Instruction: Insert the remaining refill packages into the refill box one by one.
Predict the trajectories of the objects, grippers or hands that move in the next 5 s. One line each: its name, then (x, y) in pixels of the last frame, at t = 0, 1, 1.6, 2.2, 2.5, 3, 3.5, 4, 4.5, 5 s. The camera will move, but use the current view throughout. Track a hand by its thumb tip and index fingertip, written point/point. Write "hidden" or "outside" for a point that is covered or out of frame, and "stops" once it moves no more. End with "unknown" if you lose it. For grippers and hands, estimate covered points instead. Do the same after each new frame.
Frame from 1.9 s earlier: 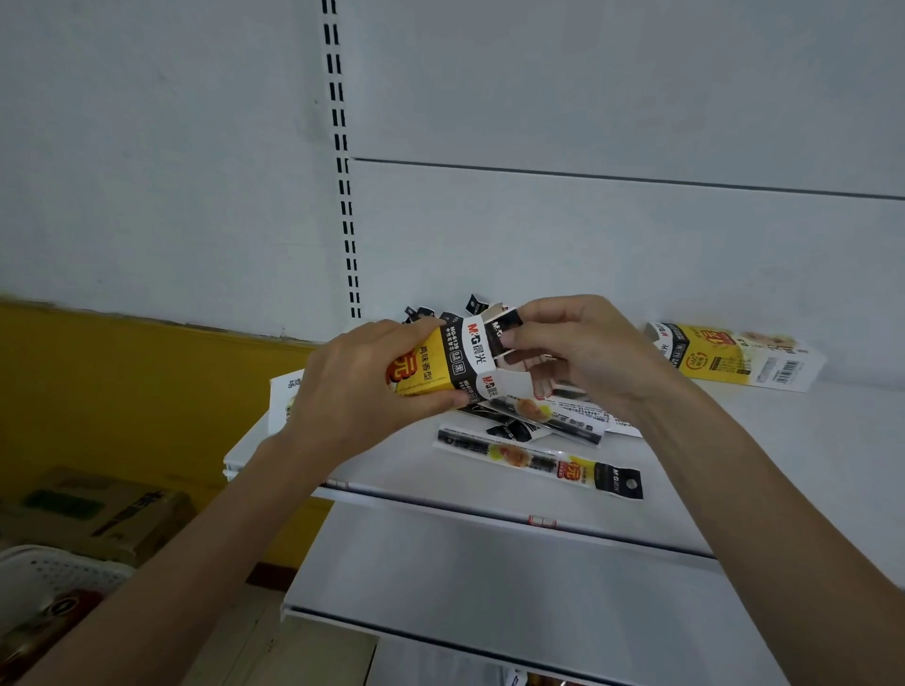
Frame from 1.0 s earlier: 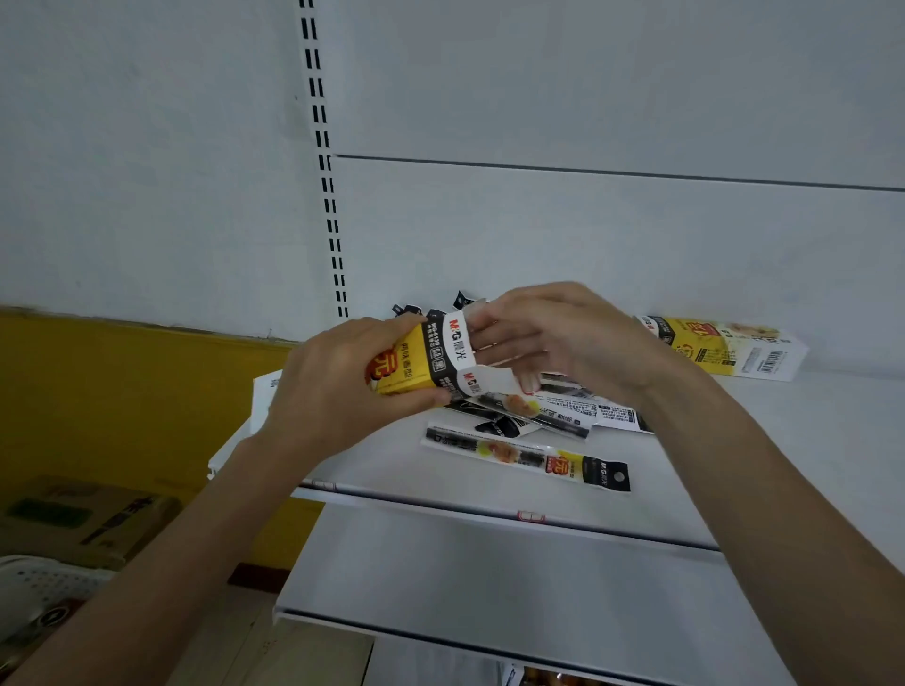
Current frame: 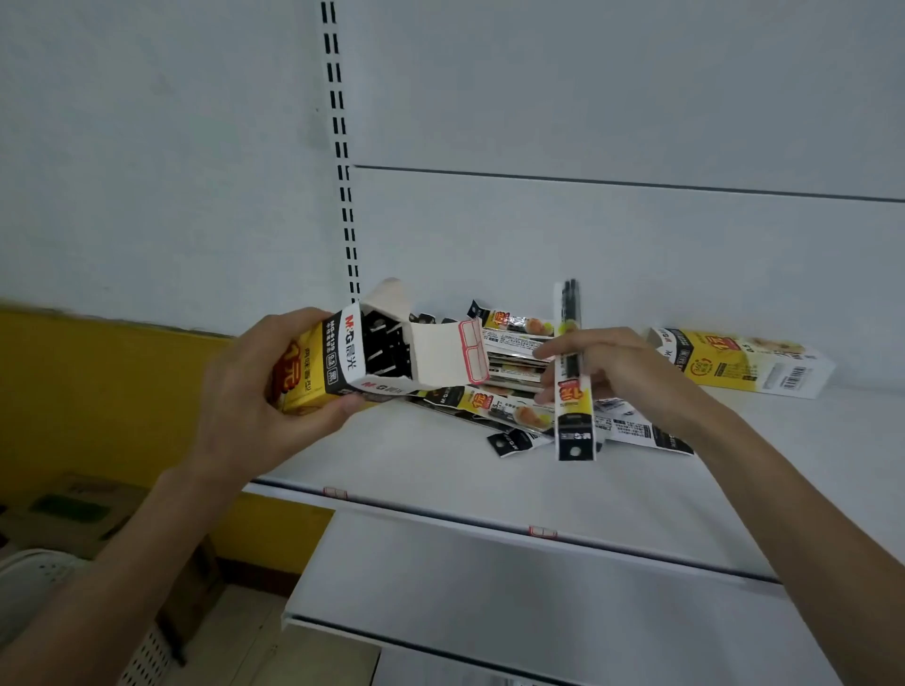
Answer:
yellow M&G refill box: (294, 373) (392, 364) (403, 365) (396, 366) (400, 366) (396, 370) (397, 368) (394, 366) (394, 360) (544, 332)
pen refill packages: (571, 371) (512, 342) (641, 89) (526, 59) (449, 156) (419, 220) (406, 225) hidden hidden hidden
left hand: (359, 385)/(333, 309) (420, 310)/(368, 230) (430, 339)/(417, 255) (423, 334)/(429, 268) (425, 333)/(430, 271) (420, 326)/(417, 261) (420, 314)/(406, 262) (415, 322)/(399, 252) (411, 269)/(383, 194) (503, 262)/(489, 234)
right hand: (579, 368)/(530, 362) (515, 361)/(525, 376) (613, 51)/(577, 107) (465, 56)/(441, 120) (400, 175)/(412, 221) (406, 171)/(416, 175) (405, 212)/(393, 214) (353, 202)/(387, 254) (353, 415)/(395, 341) (564, 420)/(581, 361)

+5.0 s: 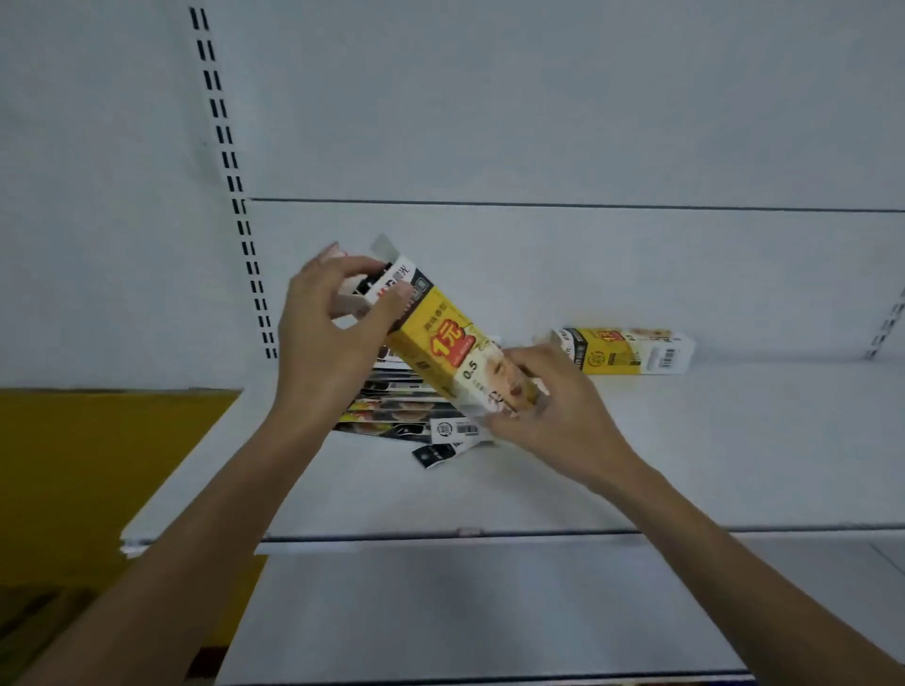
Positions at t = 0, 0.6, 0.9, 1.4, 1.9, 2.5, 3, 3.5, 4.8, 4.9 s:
yellow M&G refill box: (452, 344) (673, 395) (666, 390) (674, 385) stops
yellow M&G refill box: (625, 351) (625, 351) (625, 351) (645, 312) (478, 299) (254, 429) (252, 458) (232, 458) (235, 320) (227, 349)
pen refill packages: hidden hidden hidden hidden hidden (464, 412) (507, 388) (492, 425) (349, 216) (323, 227)
left hand: (403, 283)/(388, 258) (615, 424)/(622, 378) (621, 410)/(643, 379) (637, 397)/(629, 366) (518, 289)/(460, 269) (280, 460)/(288, 365) (282, 479)/(329, 396) (363, 481)/(394, 431) (298, 326)/(298, 293) (278, 325)/(275, 287)
right hand: (479, 422)/(488, 366) (731, 400)/(701, 369) (696, 342)/(688, 318) (671, 335)/(666, 298) (484, 396)/(492, 312) (473, 424)/(461, 411) (510, 374)/(467, 352) (498, 427)/(474, 421) (274, 260)/(299, 250) (250, 270)/(277, 250)

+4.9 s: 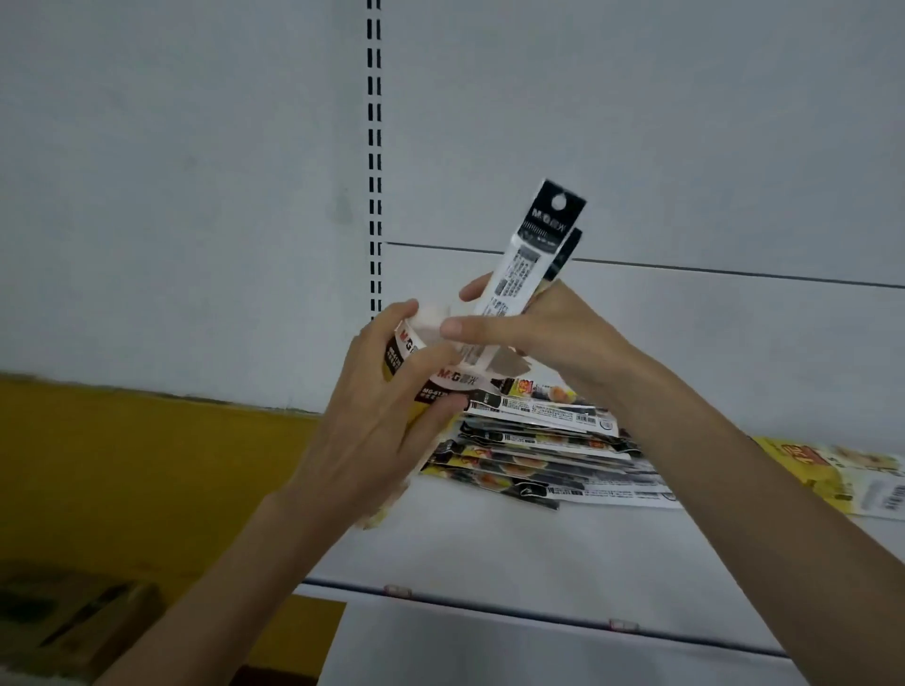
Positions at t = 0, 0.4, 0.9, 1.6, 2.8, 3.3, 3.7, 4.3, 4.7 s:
yellow M&G refill box: (413, 403) (375, 431) (391, 427) (428, 417) (442, 427) (443, 430) (451, 431) stops
pen refill packages: hidden (531, 416) (529, 414) (590, 221) hidden hidden hidden hidden hidden
pen refill packages: hidden hidden hidden hidden (587, 405) (551, 420) (592, 412) (619, 205) (520, 317)
left hand: (461, 384)/(457, 344) (397, 398)/(386, 335) (412, 422)/(406, 332) (446, 420)/(452, 337) (471, 422)/(475, 336) (465, 424)/(477, 331) (468, 429)/(495, 343) (478, 432)/(497, 333) (482, 428)/(495, 333)
right hand: (439, 327)/(455, 306) (515, 329)/(513, 323) (539, 418)/(530, 414) (552, 204)/(546, 223) (512, 321)/(490, 326) (538, 432)/(523, 414) (570, 419)/(567, 409) (533, 196)/(549, 214) (562, 196)/(543, 235)

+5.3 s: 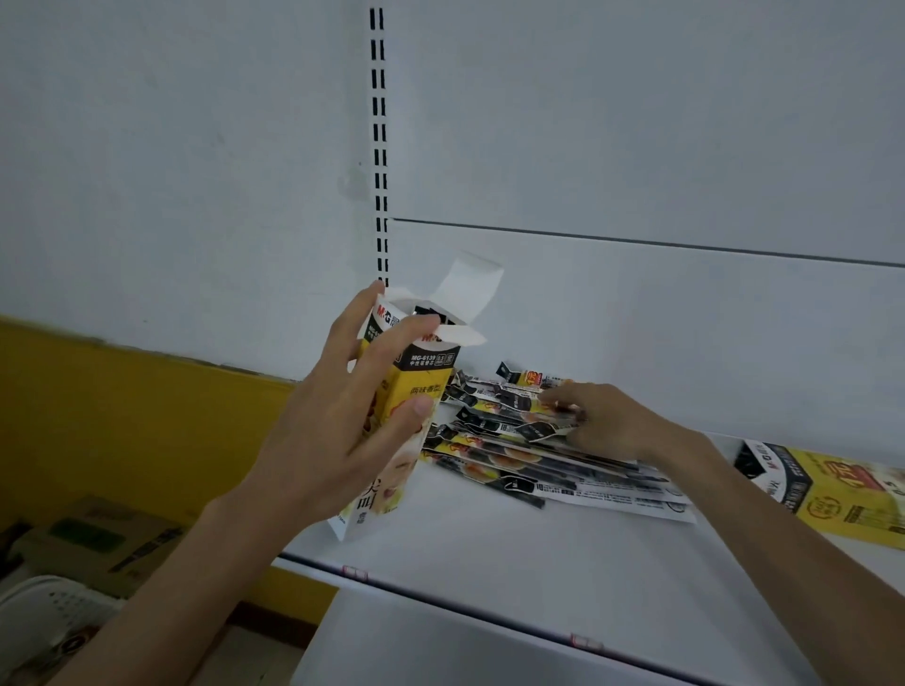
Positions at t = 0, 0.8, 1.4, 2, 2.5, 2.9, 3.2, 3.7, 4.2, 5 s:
yellow M&G refill box: (399, 417) (401, 420) (401, 425) (394, 419) (392, 420) (387, 416) (397, 420) (412, 423) (417, 425) (422, 423)
pen refill packages: (559, 421) (588, 197) (476, 235) hidden hidden hidden hidden hidden hidden hidden
pen refill packages: hidden (522, 433) (522, 433) (522, 433) (527, 442) (587, 370) (570, 425) (607, 398) (681, 161) (549, 231)
left hand: (435, 403)/(443, 323) (428, 405)/(456, 335) (440, 409)/(465, 340) (440, 413)/(444, 328) (416, 419)/(399, 305) (407, 419)/(398, 311) (421, 419)/(418, 316) (444, 418)/(445, 319) (444, 430)/(469, 360) (449, 432)/(479, 351)
right hand: (569, 430)/(536, 395) (581, 177)/(561, 167) (439, 223)/(458, 216) (538, 293)/(523, 283) (537, 446)/(541, 434) (581, 383)/(584, 383) (548, 451)/(570, 451) (581, 402)/(580, 336) (620, 144)/(593, 194) (479, 251)/(481, 238)

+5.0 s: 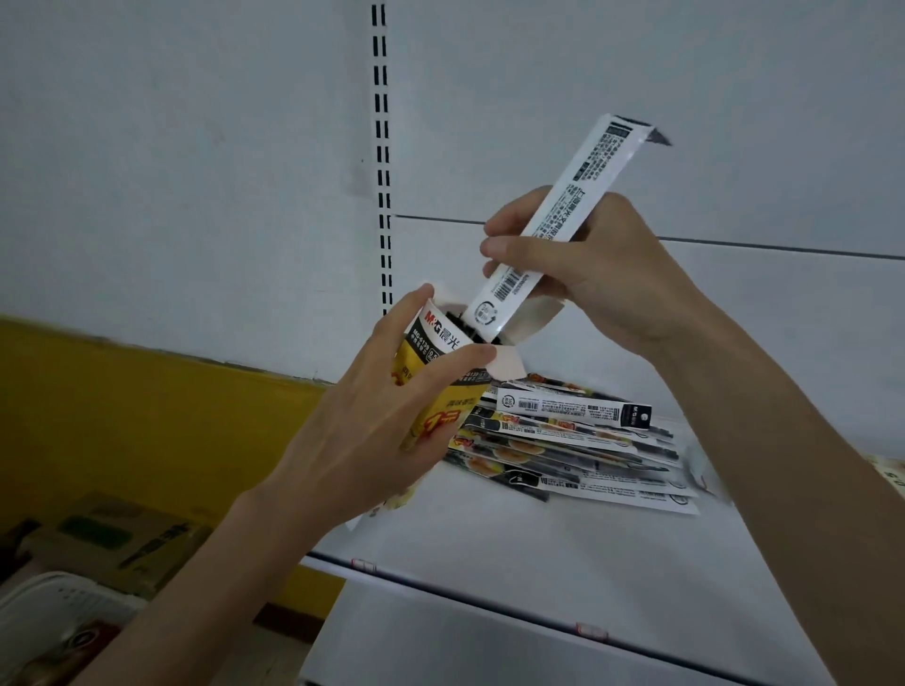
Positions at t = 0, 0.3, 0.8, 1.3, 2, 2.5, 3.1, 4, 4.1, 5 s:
yellow M&G refill box: (428, 417) (424, 412) (412, 407) (409, 409) (419, 414) (424, 426) (434, 417) (419, 419) (418, 416) (397, 413)
pen refill packages: (554, 226) (479, 292) hidden hidden hidden hidden hidden hidden hidden hidden
pen refill packages: hidden hidden hidden (553, 423) (690, 201) (577, 238) (506, 273) (470, 309) (457, 311) hidden
left hand: (455, 427)/(484, 346) (457, 422)/(481, 339) (444, 409)/(455, 330) (435, 409)/(448, 327) (451, 421)/(470, 338) (461, 434)/(476, 356) (460, 434)/(488, 346) (449, 426)/(470, 336) (449, 421)/(464, 333) (426, 412)/(424, 321)
right hand: (484, 247)/(485, 234) (483, 236)/(478, 239) (545, 269)/(535, 271) (549, 443)/(534, 417) (647, 215)/(650, 243) (552, 202)/(560, 229) (440, 297)/(467, 308) (478, 251)/(484, 232) (464, 289)/(454, 288) (534, 444)/(550, 441)

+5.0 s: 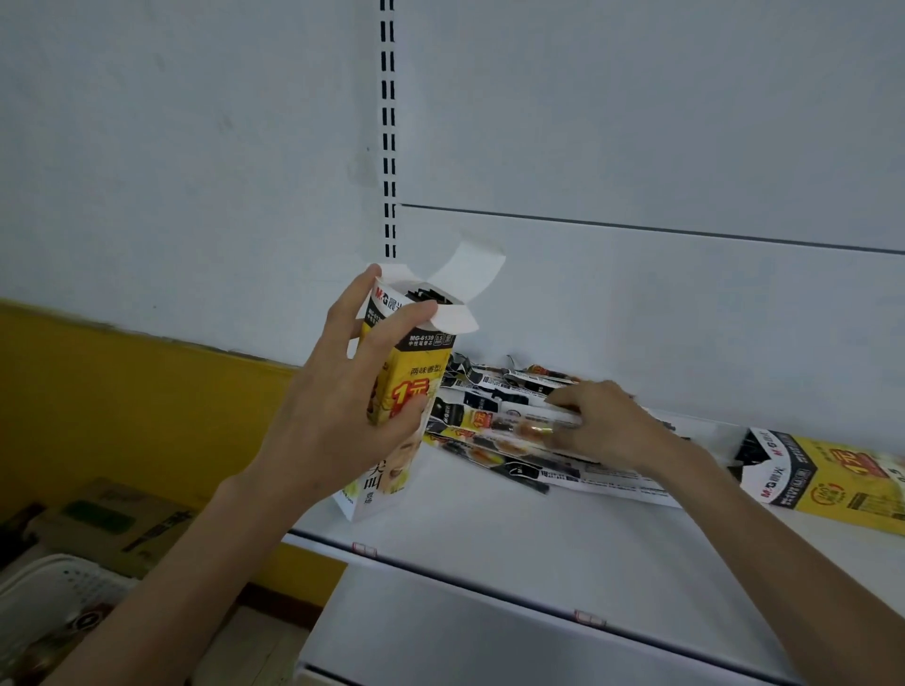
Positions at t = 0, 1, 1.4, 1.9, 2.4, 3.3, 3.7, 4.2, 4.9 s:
yellow M&G refill box: (400, 399) (407, 400) (411, 402) (411, 400) (414, 397) (419, 415) (409, 404) (415, 406) (392, 392)
pen refill packages: (530, 424) (539, 434) (552, 393) (606, 283) (621, 202) (528, 210) (492, 240) (461, 284) hidden
left hand: (428, 399)/(428, 306) (435, 402)/(444, 312) (440, 403)/(448, 317) (444, 408)/(456, 318) (447, 412)/(465, 321) (455, 423)/(479, 344) (444, 412)/(456, 326) (453, 410)/(454, 303) (454, 381)/(400, 326)
right hand: (535, 435)/(551, 433) (532, 432)/(565, 452) (545, 386)/(556, 406) (600, 239)/(555, 280) (606, 181)/(592, 183) (495, 160)/(515, 193) (427, 258)/(463, 262) (440, 285)/(438, 281) (464, 292)/(434, 271)

